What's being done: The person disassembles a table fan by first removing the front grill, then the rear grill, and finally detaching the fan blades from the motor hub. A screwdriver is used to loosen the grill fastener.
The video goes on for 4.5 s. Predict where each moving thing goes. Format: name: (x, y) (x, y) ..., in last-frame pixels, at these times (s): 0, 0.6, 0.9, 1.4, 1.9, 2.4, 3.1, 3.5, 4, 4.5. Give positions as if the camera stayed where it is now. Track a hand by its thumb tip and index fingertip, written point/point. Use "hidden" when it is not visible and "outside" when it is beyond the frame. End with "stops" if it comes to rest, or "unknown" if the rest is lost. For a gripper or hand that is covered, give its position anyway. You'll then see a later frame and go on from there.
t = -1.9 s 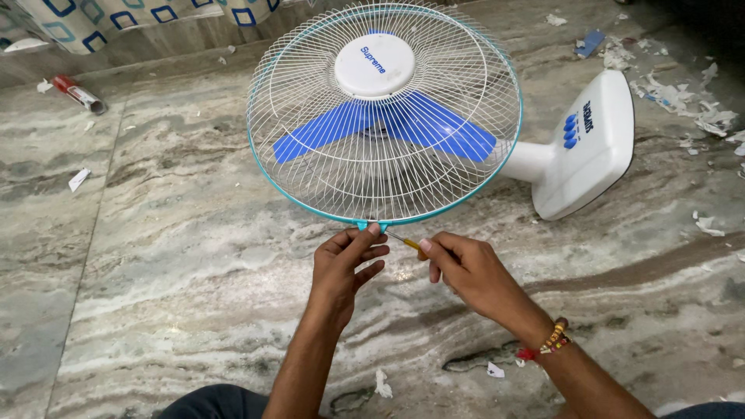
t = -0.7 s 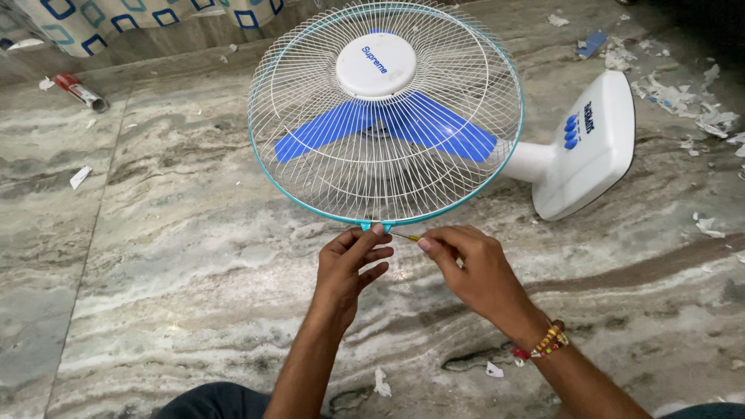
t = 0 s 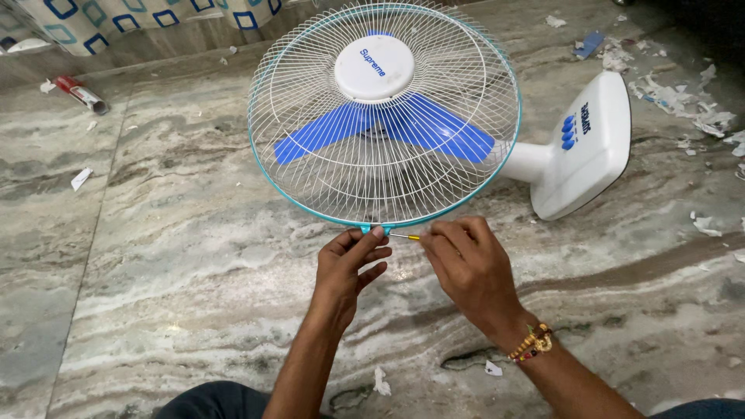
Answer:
yellow-handled screwdriver: (416, 237) (458, 229) (513, 221) (524, 249) (528, 262) stops
left hand: (377, 232)/(375, 240) (373, 232)/(375, 240) (358, 244)/(362, 248) (325, 252)/(329, 252) (326, 252)/(330, 252) (272, 216)/(273, 213) (250, 112)/(262, 130) (254, 109)/(261, 125) (257, 114)/(256, 133) (247, 130)/(250, 135)
right hand: (422, 247)/(425, 234) (463, 234)/(469, 224) (499, 220)/(511, 211) (514, 250)/(525, 245) (516, 259)/(530, 259) (515, 196)/(525, 194) (497, 116)/(483, 132) (487, 122)/(484, 136) (485, 125)/(486, 136) (494, 121)/(490, 133)

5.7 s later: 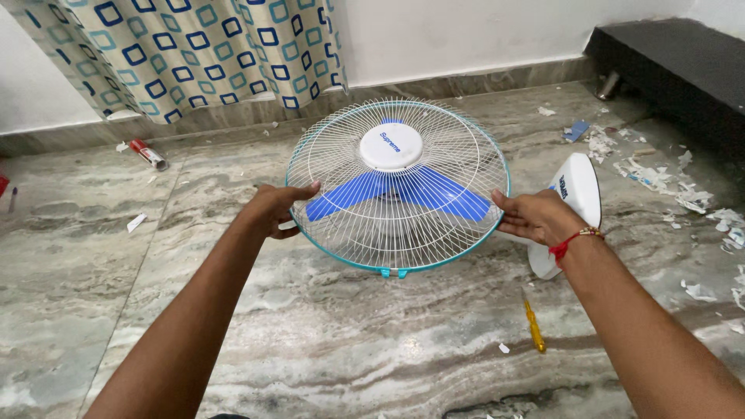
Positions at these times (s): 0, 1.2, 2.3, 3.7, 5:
yellow-handled screwdriver: (533, 322) (533, 322) (533, 322) (517, 315) (512, 237)
left hand: (317, 188)/(303, 201) (293, 210)/(302, 220) (325, 217)/(312, 233) (383, 264)/(394, 276) (372, 256)/(373, 270)
right hand: (492, 194)/(494, 206) (497, 214)/(492, 223) (490, 212)/(488, 227) (519, 326)/(525, 315) (480, 234)/(481, 242)

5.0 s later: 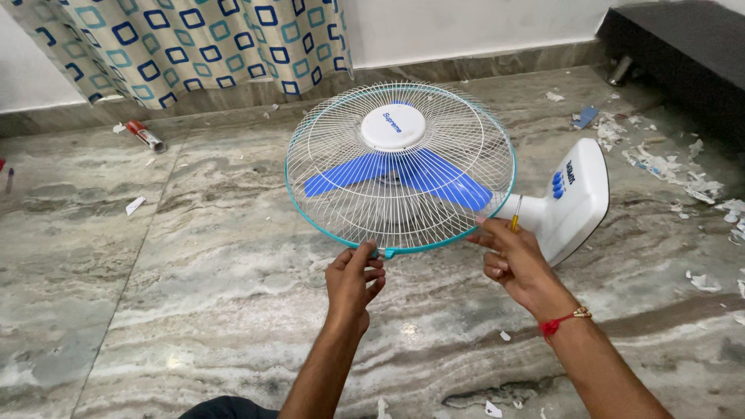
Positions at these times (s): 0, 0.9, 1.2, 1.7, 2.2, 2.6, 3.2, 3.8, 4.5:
yellow-handled screwdriver: (514, 223) (510, 224) (515, 217) (503, 218) (499, 220) (488, 220) (487, 217) (488, 213) (518, 208)
teal plastic grill rim ring: (400, 170) (398, 168) (400, 169) (397, 169) (396, 169) (400, 169) (400, 168) (398, 166) (401, 144)
left hand: (372, 242)/(373, 256) (366, 229)/(371, 256) (371, 232)/(371, 259) (368, 232)/(369, 256) (362, 219)/(369, 259) (370, 225)/(374, 262) (369, 226)/(372, 260) (370, 228)/(377, 249) (376, 232)/(390, 248)
right hand: (481, 220)/(482, 229) (471, 224)/(472, 226) (478, 220)/(481, 229) (471, 220)/(468, 233) (469, 226)/(469, 240) (472, 224)/(471, 242) (471, 224)/(470, 240) (477, 219)/(475, 236) (488, 208)/(481, 214)

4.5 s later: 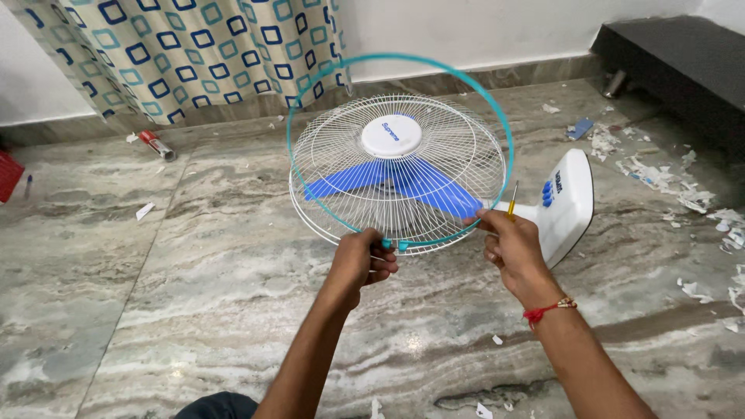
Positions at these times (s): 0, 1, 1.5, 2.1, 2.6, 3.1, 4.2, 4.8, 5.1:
yellow-handled screwdriver: (511, 211) (472, 226) (371, 222) (275, 256) (265, 279) (290, 288) (350, 273) (482, 218) (529, 219)
teal plastic grill rim ring: (400, 150) (357, 131) (269, 136) (174, 213) (161, 258) (186, 249) stops
left hand: (376, 233)/(390, 249) (321, 250)/(338, 251) (225, 254)/(241, 258) (159, 318)/(154, 305) (163, 322)/(148, 312) (171, 314)/(173, 319) (191, 286)/(197, 289) (260, 236)/(252, 228) (272, 199)/(263, 196)
right hand: (483, 212)/(477, 218) (440, 224)/(439, 240) (342, 225)/(346, 236) (253, 265)/(259, 273) (245, 285)/(249, 297) (268, 292)/(276, 302) (330, 277)/(342, 293) (460, 210)/(468, 206) (510, 216)/(511, 201)

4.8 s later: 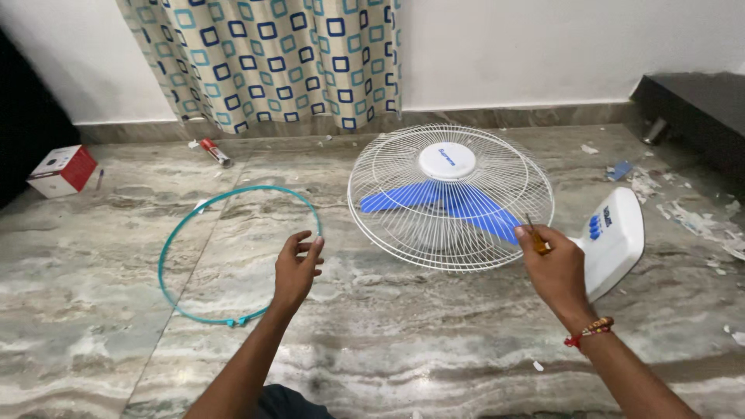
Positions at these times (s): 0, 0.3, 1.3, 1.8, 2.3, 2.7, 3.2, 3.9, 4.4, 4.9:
yellow-handled screwdriver: (538, 240) (582, 245) (552, 239) (564, 237) (568, 236) (568, 239) (582, 235) (603, 263) (630, 268) (658, 270)
white wire front grill with Supreme cap: (448, 165) (448, 165) (449, 160) (449, 169) (451, 170) (453, 172) (450, 163) (455, 187) (465, 188) (483, 188)
left hand: (319, 241)/(310, 233) (335, 207)/(321, 204) (380, 182)/(356, 189) (390, 203)/(349, 207) (370, 194)/(338, 204) (363, 169)/(354, 184) (366, 173)/(350, 183) (360, 200)/(341, 205) (359, 206)/(355, 212) (369, 224)/(365, 198)
right hand: (518, 230)/(524, 227) (563, 240)/(564, 227) (535, 216)/(553, 201) (548, 216)/(552, 206) (547, 219)/(555, 210) (545, 226)/(555, 217) (555, 226)/(560, 208) (577, 256)/(578, 237) (601, 260)/(600, 233) (623, 263)/(620, 230)

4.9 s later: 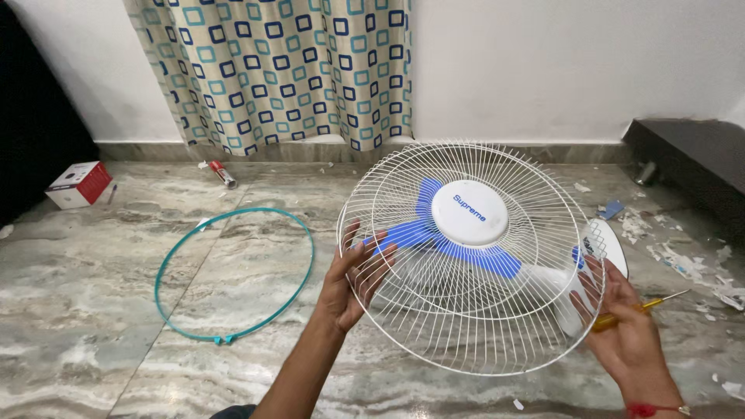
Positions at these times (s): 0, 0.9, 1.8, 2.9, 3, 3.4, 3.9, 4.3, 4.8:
yellow-handled screwdriver: (638, 310) (592, 311) (310, 274) (332, 263) (337, 266) (364, 285) (367, 294) (368, 300) (375, 301)
white wire front grill with Supreme cap: (469, 219) (353, 178) (204, 192) (212, 239) (214, 245) (217, 264) (225, 277) stops
left hand: (358, 244)/(359, 221) (268, 238)/(265, 224) (108, 259)/(83, 237) (217, 318)/(237, 295) (217, 319)/(237, 299) (222, 333)/(245, 312) (228, 334)/(251, 315) (244, 346)/(251, 324) (249, 343)/(250, 332)
right hand: (604, 300)/(602, 268) (557, 287)/(553, 254) (282, 270)/(282, 237) (313, 236)/(294, 237) (315, 247)/(305, 240) (336, 269)/(324, 264) (342, 279)/(328, 278) (342, 283)/(330, 285) (350, 284)/(338, 286)

